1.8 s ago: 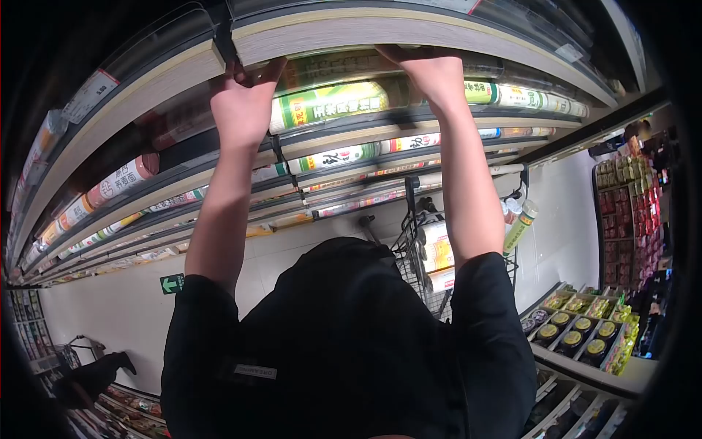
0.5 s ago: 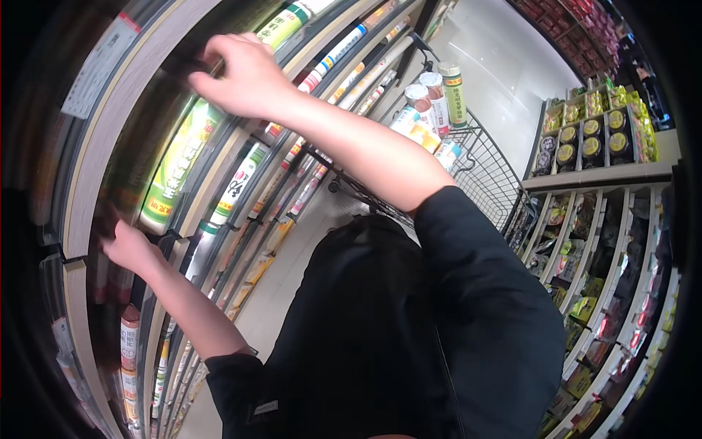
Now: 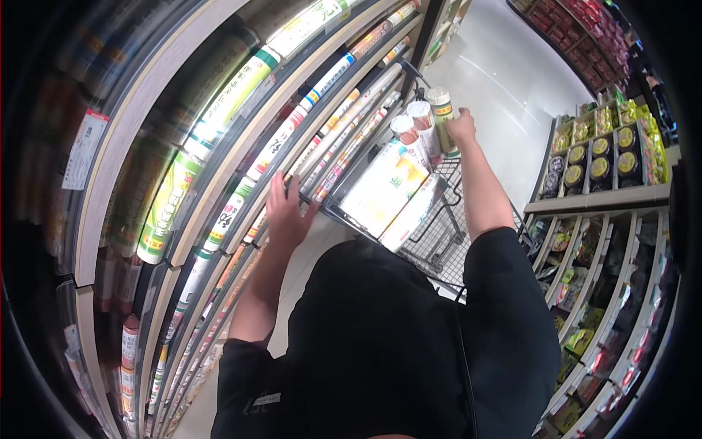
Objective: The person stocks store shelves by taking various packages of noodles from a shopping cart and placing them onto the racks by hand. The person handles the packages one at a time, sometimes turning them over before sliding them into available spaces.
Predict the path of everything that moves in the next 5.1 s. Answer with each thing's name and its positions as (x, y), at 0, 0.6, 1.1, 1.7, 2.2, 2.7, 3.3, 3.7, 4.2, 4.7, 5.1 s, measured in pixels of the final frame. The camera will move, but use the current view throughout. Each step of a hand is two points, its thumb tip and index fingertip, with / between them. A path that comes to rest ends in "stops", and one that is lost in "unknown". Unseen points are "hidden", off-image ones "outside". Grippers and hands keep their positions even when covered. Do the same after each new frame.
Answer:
pale green noodle pack with dark green bands: (444, 122) (455, 103) (457, 100) (413, 96) (308, 107) (209, 79) (201, 89) (202, 84) (202, 84) (212, 77) (215, 74)
left hand: (314, 203)/(297, 177) (351, 182)/(326, 150) (354, 174)/(334, 139) (418, 125)/(384, 79) (311, 130)/(248, 114) (178, 129)/(153, 140) (164, 123)/(150, 133) (163, 117)/(147, 134) (157, 118)/(129, 124) (173, 118)/(153, 124) (370, 180)/(367, 165)
right hand: (448, 119)/(462, 110) (452, 119)/(459, 100) (455, 112)/(460, 93) (428, 125)/(417, 91) (360, 108)/(353, 79) (249, 53)/(252, 24) (224, 48)/(234, 33) (214, 39)/(226, 24) (209, 40)/(224, 27) (256, 27)/(265, 20) (414, 102)/(417, 101)

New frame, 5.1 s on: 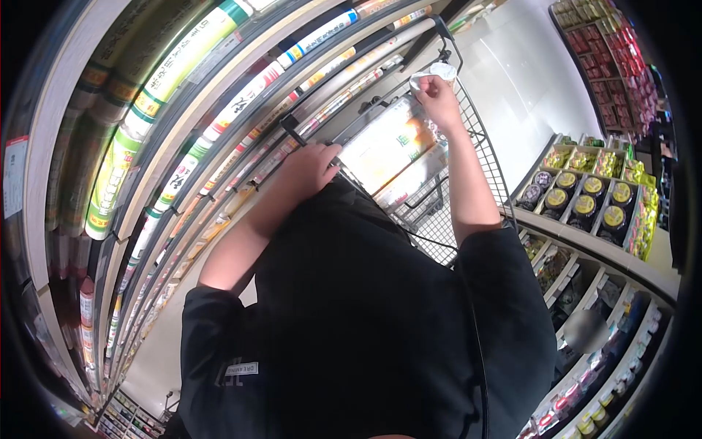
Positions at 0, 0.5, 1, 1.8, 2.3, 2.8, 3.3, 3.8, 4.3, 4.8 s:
white and teal wide-noodle pack: (375, 132) (378, 136) (381, 130) (368, 134) (359, 157) (300, 187) (239, 222) (231, 254) (149, 329) hidden
wire shopping cart: (428, 187) (428, 187) (428, 187) (428, 187) (428, 187) (406, 223) (374, 256) (370, 268) (296, 307) (296, 307)
left hand: (336, 168)/(337, 149) (355, 176)/(342, 149) (349, 169)/(347, 157) (356, 156)/(338, 127) (317, 168)/(308, 150) (256, 199)/(256, 179) (206, 230)/(206, 201) (202, 252)/(201, 226) (146, 324)/(129, 294) unknown
right hand: (415, 86)/(418, 85) (408, 103)/(412, 78) (408, 116)/(396, 97) (395, 141)/(381, 114) (463, 153)/(471, 154) (447, 175)/(443, 177) (419, 227)/(423, 222) (400, 253)/(408, 243) (207, 327)/(189, 284) unknown

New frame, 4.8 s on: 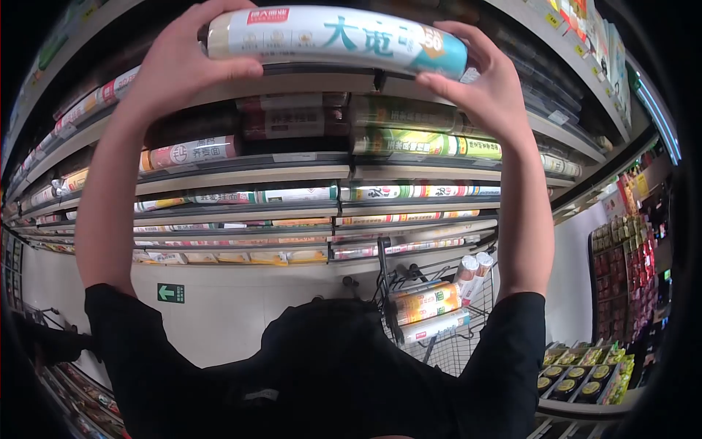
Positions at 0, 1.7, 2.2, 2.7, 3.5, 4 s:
white and teal wide-noodle pack: (435, 326) (435, 326) (435, 326) (435, 326) (434, 326) (412, 280)

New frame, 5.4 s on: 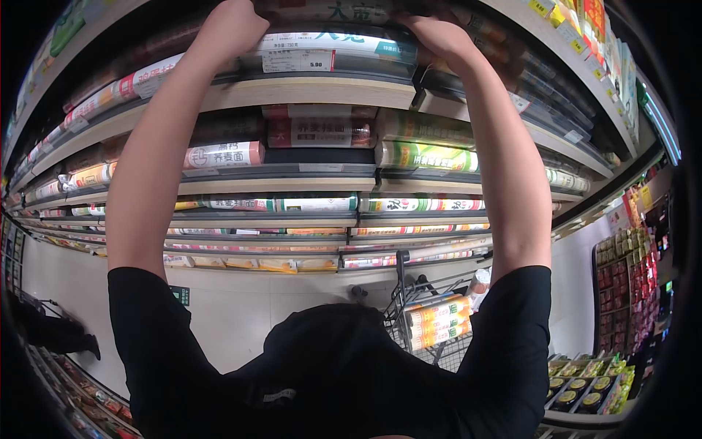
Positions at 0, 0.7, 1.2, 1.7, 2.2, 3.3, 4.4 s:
red and white buckwheat noodle pack: (478, 288) (478, 288) (478, 288) (478, 288) (478, 288) (478, 288) (505, 280)
left hand: (259, 20)/outside (264, 28)/(246, 29) (270, 29)/(249, 35) (280, 22)/(258, 30) (307, 25)/(292, 37) (422, 229)/(428, 225) (450, 287)/(458, 268)
right hand: (394, 11)/outside (389, 18)/(404, 22) (389, 18)/(404, 18) (386, 22)/(396, 21) (384, 25)/(386, 26) (505, 219)/(508, 213) (500, 284)/(512, 269)

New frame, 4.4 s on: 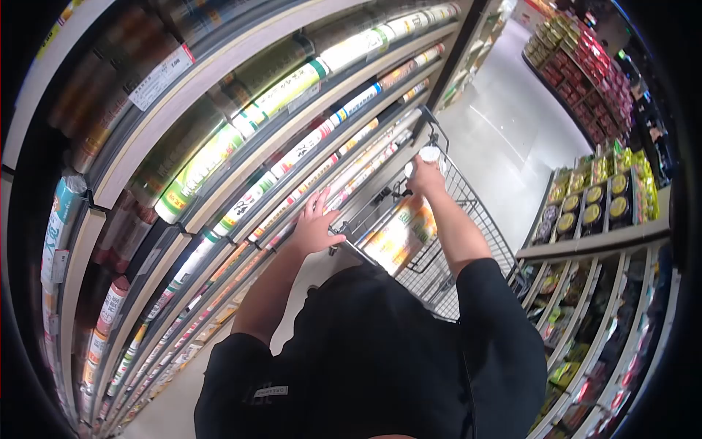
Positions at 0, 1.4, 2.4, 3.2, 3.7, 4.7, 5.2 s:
red and white buckwheat noodle pack: (415, 176) (405, 146) (242, 227) (227, 283) (213, 301) (119, 285) (125, 256)
wire shopping cart: (433, 241) (433, 241) (456, 214) (448, 240) (422, 260) (376, 288) (376, 288)
left hand: (343, 240)/(339, 214) (364, 143)/(358, 129) (191, 270)/(195, 255) (173, 297)/(179, 285) (169, 313)/(172, 302) (115, 317)/(99, 293) (124, 290)/(109, 279)
right hand: (411, 186)/(416, 158) (463, 130)/(444, 134) (397, 242)/(405, 233) (409, 265)/(418, 270) (382, 298)/(392, 301) (143, 277)/(119, 254) (146, 246)/(136, 224)

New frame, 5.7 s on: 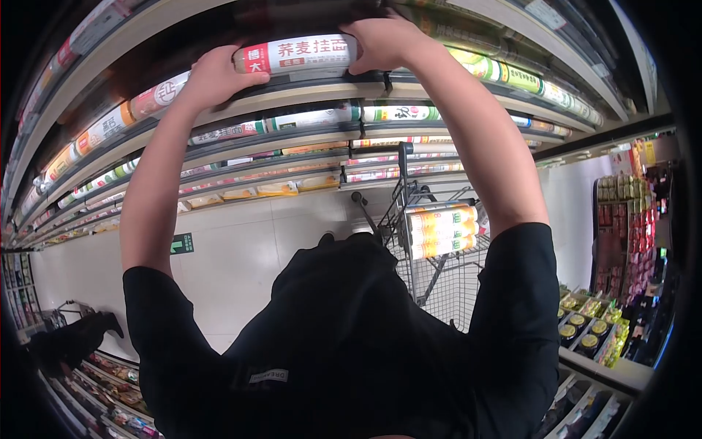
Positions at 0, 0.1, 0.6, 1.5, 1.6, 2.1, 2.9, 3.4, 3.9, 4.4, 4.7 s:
red and white buckwheat noodle pack: (525, 206) (525, 206) (525, 206) (505, 216) (511, 217) (400, 167) (300, 30) (311, 27) (294, 15) (310, 21) (310, 21)
left hand: (266, 78)/(243, 57) (264, 76)/(239, 55) (347, 135)/(353, 120) (433, 205)/(439, 181) (448, 206)/(450, 178) (346, 174)/(346, 129) (247, 43)/(223, 61) (249, 35)/(236, 59) (233, 32)/(218, 43) (412, 209)/(420, 196) (425, 230)/(437, 212)
right hand: (357, 66)/(346, 37) (356, 64)/(350, 42) (442, 151)/(451, 140) (519, 208)/(536, 210) (531, 211)/(544, 211) (475, 193)/(459, 155) (359, 40)/(382, 13) (367, 33)/(376, 4) (357, 40)/(365, 30) (499, 170)/(499, 169) (493, 207)/(505, 203)

